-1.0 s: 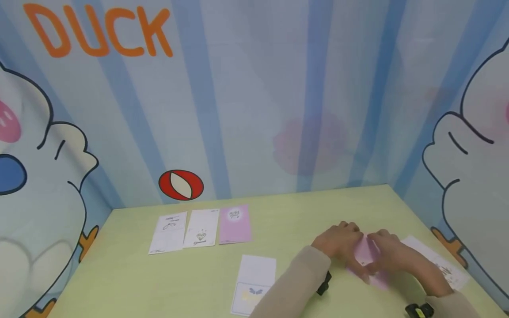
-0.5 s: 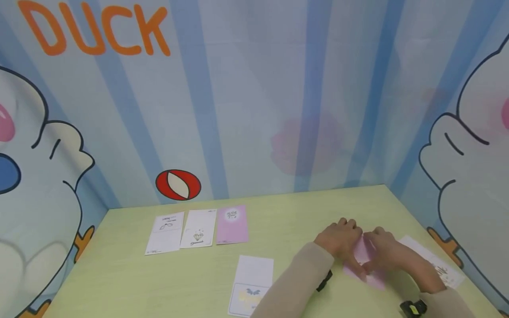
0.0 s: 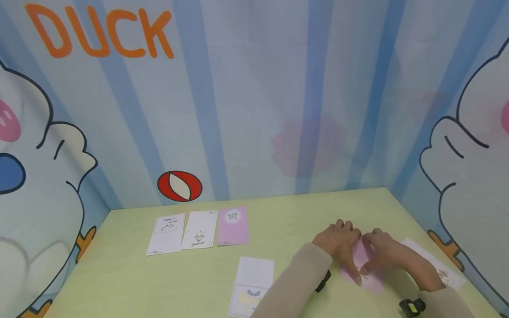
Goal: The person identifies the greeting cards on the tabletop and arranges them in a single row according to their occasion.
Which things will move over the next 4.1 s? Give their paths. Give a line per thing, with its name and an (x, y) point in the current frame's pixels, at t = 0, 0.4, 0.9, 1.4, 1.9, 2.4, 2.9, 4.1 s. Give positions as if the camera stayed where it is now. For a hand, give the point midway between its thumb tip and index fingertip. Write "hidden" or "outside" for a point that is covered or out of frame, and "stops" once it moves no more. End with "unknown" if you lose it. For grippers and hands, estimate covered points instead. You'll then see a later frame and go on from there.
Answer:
pink greeting card: (362, 264) (361, 263) (361, 259) (353, 250) (331, 233) (306, 224) (284, 222) (267, 219)
left hand: (352, 253) (351, 250) (346, 242) (331, 238) (309, 225) (288, 216) (268, 214) (254, 213)
right hand: (354, 247) (353, 246) (360, 243) (356, 234) (336, 224) (314, 216) (292, 213) (274, 211)

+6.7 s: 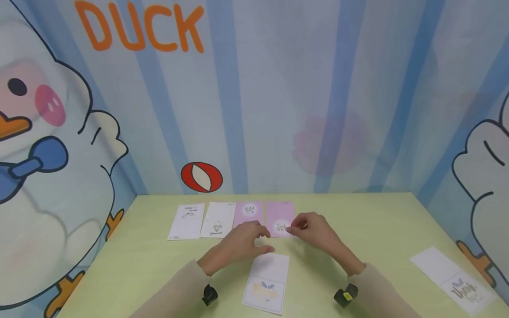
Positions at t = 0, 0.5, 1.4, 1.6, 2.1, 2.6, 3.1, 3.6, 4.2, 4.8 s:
white butterfly thank-you card: (267, 281) (267, 281) (266, 281) (266, 281) (267, 284) (266, 285) (273, 285) (277, 265) (287, 242) (300, 221)
left hand: (270, 237) (267, 256) (266, 269) (266, 266) (268, 263) (259, 266) (262, 267) (262, 250) (272, 228) (285, 212)
right hand: (286, 224) (277, 247) (271, 267) (272, 266) (271, 262) (274, 267) (283, 269) (283, 250) (295, 235) (308, 215)

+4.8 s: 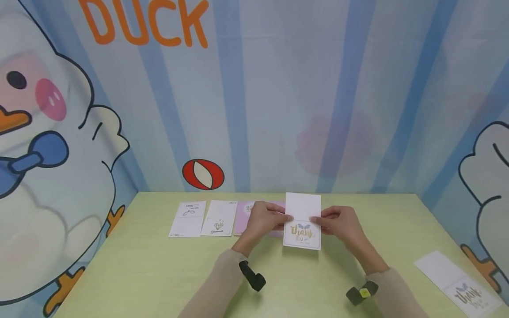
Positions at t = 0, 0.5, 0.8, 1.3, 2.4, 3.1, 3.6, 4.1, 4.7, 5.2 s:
white butterfly thank-you card: (302, 221) (310, 213) (314, 214) stops
left hand: (287, 212) (294, 205) (297, 208) (301, 211) (299, 210) (359, 228) (397, 250) unknown
right hand: (310, 215) (316, 206) (319, 209) (322, 210) (321, 213) (365, 223) (396, 242) (422, 253) (421, 256) (420, 257)

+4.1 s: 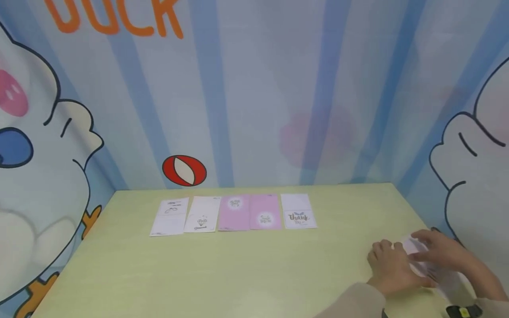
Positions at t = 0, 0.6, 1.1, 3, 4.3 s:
white butterfly thank-you card: (429, 269) (424, 269) (423, 266) (417, 263) (357, 228)
right hand: (397, 239) (396, 241) (395, 243) (398, 235) (360, 217)

